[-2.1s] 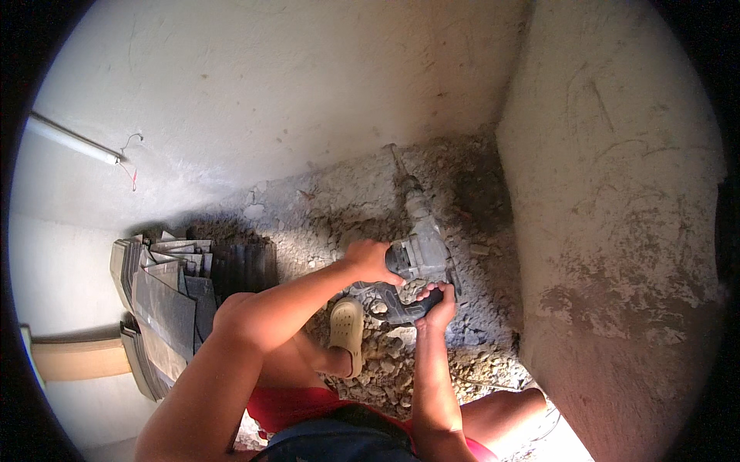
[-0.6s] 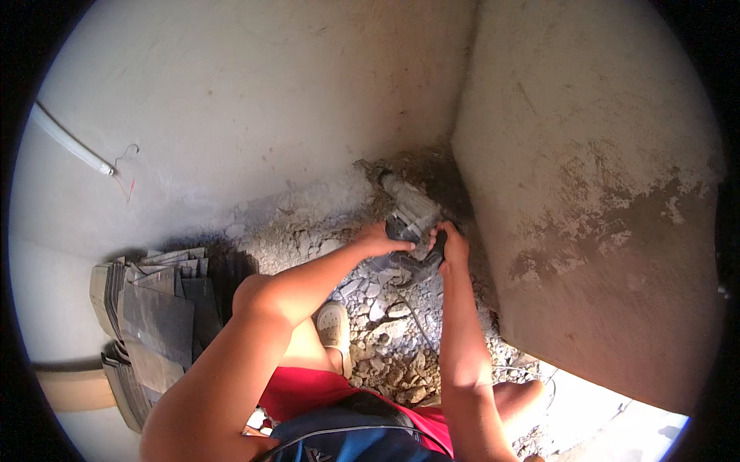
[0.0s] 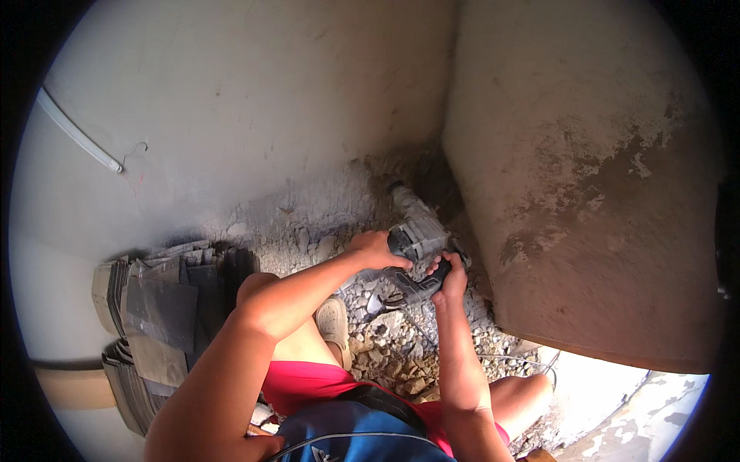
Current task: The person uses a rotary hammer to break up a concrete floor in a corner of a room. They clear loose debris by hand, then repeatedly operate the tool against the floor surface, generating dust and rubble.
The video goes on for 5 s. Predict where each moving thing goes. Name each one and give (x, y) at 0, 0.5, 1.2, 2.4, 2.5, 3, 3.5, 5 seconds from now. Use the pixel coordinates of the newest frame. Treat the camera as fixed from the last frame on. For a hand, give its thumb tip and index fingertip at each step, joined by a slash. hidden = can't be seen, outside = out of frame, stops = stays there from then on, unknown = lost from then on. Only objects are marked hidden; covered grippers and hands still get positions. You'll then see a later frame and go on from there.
grey and black rotary hammer: (420, 231) (415, 228) (419, 224) (403, 236) (401, 234) (397, 238) (398, 237) (393, 204)
left hand: (408, 269)/(385, 240) (404, 262)/(380, 235) (411, 257)/(387, 238) (393, 268)/(374, 244) (392, 267)/(372, 245) (386, 271)/(367, 249) (385, 270)/(366, 248) (394, 239)/(381, 228)
right hand: (449, 252)/(443, 253) (440, 248)/(436, 250) (447, 241)/(442, 244) (425, 255)/(420, 259) (424, 254)/(419, 258) (416, 262)/(411, 265) (415, 259)/(411, 263) (418, 210)/(414, 217)

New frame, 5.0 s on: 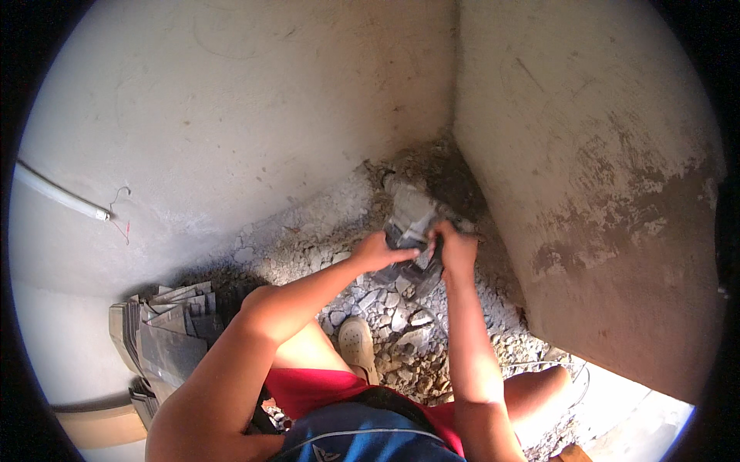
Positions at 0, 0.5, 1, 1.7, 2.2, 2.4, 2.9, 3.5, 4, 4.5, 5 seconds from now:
grey and black rotary hammer: (412, 216) (427, 214) (448, 240) (429, 253) (441, 241) (434, 242) (427, 243) (419, 241) (438, 216) (455, 211) (430, 229)
left hand: (416, 255)/(400, 240) (426, 252)/(408, 232) (440, 279)/(410, 256) (418, 288)/(391, 262) (435, 276)/(405, 255) (429, 279)/(399, 257) (420, 282)/(392, 259) (414, 281)/(387, 257) (439, 255)/(415, 241) (456, 248)/(429, 234) (426, 282)/(402, 256)
right hand: (441, 223)/(437, 231) (456, 220)/(453, 224) (480, 261)/(475, 262) (455, 278)/(448, 280) (470, 258)/(465, 262) (461, 260)/(458, 263) (453, 265)/(451, 268) (445, 264)/(441, 267) (472, 225)/(468, 230) (484, 218)/(480, 220) (463, 252)/(459, 253)

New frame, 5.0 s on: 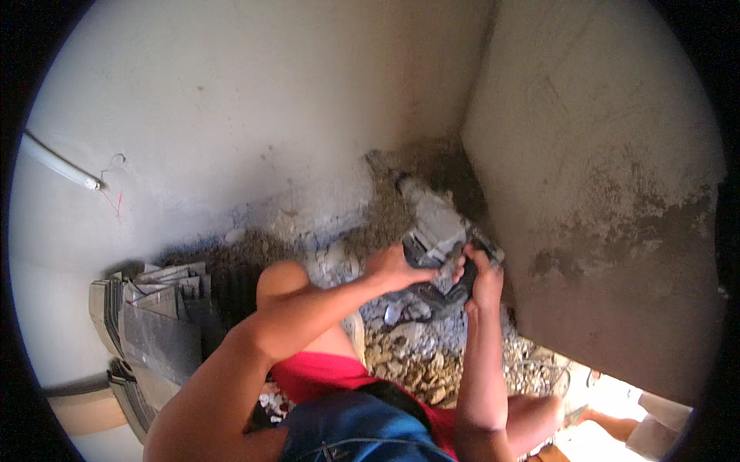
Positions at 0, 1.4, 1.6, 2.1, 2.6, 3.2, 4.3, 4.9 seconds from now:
grey and black rotary hammer: (436, 229) (423, 254) (424, 251) (430, 244) (425, 270) (400, 266) (389, 271) hidden
left hand: (427, 281)/(403, 253) (407, 287)/(386, 269) (409, 283)/(389, 265) (418, 280)/(393, 256) (408, 307)/(387, 277) (380, 300)/(363, 266) (369, 299)/(356, 264) (450, 269)/(444, 244)
right hand: (468, 254)/(463, 255) (441, 282)/(438, 285) (443, 277)/(440, 280) (450, 266)/(447, 268) (445, 300)/(442, 301) (415, 298)/(412, 300) (405, 277)/(394, 281) (471, 236)/(459, 232)

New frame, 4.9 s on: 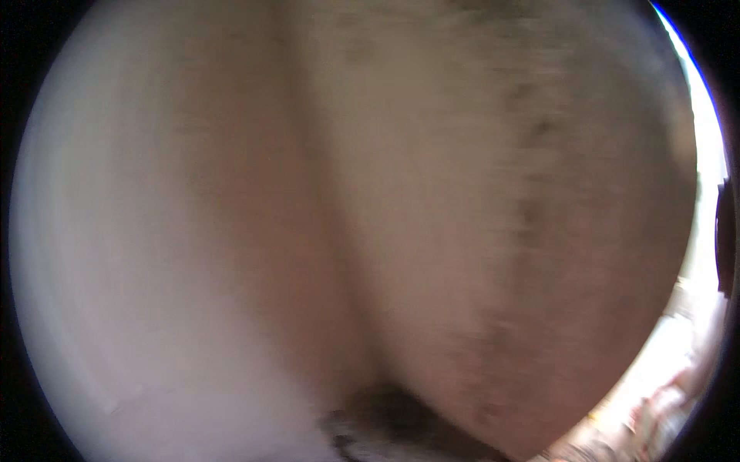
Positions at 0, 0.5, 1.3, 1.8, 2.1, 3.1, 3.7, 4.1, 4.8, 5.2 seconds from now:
grey and black rotary hammer: hidden hidden hidden outside outside (377, 455) outside outside outside outside
left hand: (404, 457)/(393, 446) (459, 457)/(465, 439) (391, 461)/(390, 454) outside outside outside outside outside outside outside
right hand: (414, 431)/(404, 434) (491, 415)/(480, 416) (434, 442)/(424, 442) outside outside outside outside outside outside outside

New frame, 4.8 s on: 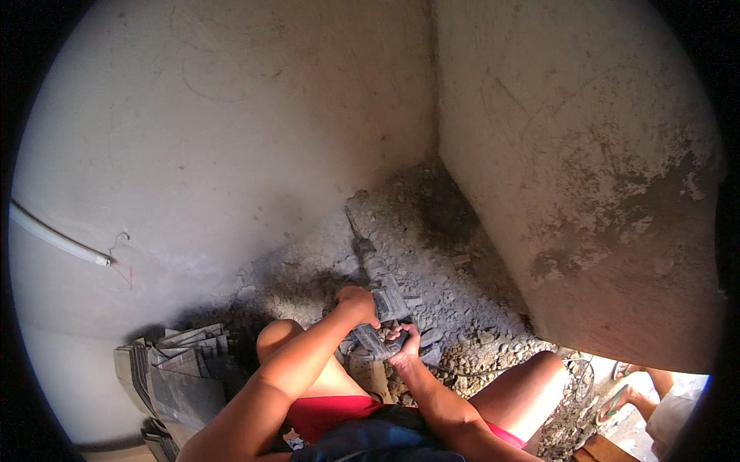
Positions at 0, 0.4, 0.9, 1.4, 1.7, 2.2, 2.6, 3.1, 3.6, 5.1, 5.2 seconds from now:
grey and black rotary hammer: (387, 299) (385, 301) (382, 293) (410, 273) (429, 271) (418, 218) (399, 203) (426, 231) (430, 249) (405, 259) (409, 258)
left hand: (378, 328)/(358, 303) (373, 329)/(354, 306) (368, 324)/(351, 300) (406, 307)/(379, 287) (428, 311)/(402, 295) (431, 255)/(420, 250) (416, 233)/(411, 237) (436, 267)/(420, 264) (439, 287)/(424, 281) (418, 299)/(404, 284) (419, 299)/(405, 286)
right hand: (404, 323)/(402, 327) (401, 324)/(399, 328) (397, 318)/(395, 323) (438, 288)/(437, 291) (465, 284)/(462, 286) (439, 213)/(437, 223) (403, 186)/(409, 200) (448, 214)/(446, 229) (460, 251)/(456, 260) (425, 268)/(423, 278) (430, 268)/(428, 276)

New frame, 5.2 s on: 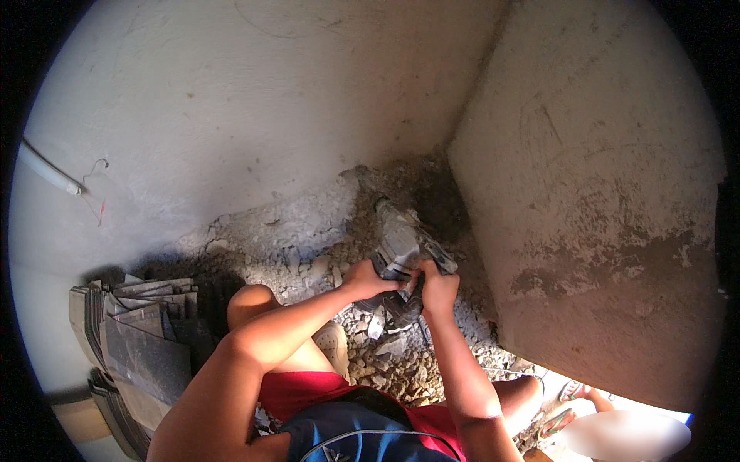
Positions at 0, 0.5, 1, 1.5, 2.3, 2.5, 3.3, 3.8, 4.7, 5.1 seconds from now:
grey and black rotary hammer: (401, 245) (412, 253) (412, 257) (412, 259) (412, 259) (422, 258) (403, 191) (419, 166) (447, 218) (443, 249)
left hand: (402, 287)/(386, 271) (406, 292)/(384, 277) (403, 294)/(379, 277) (402, 293)/(379, 276) (403, 294)/(377, 277) (417, 292)/(389, 275) (429, 221)/(420, 225) (446, 193)/(439, 201) (455, 255)/(431, 238) (448, 289)/(429, 275)
right hand: (425, 260)/(421, 267) (438, 270)/(434, 274) (437, 273)/(432, 277) (438, 273)/(433, 277) (436, 275)/(432, 279) (446, 273)/(443, 275) (415, 171)/(423, 200) (428, 143)/(439, 167) (475, 220)/(474, 230) (475, 261)/(472, 265)

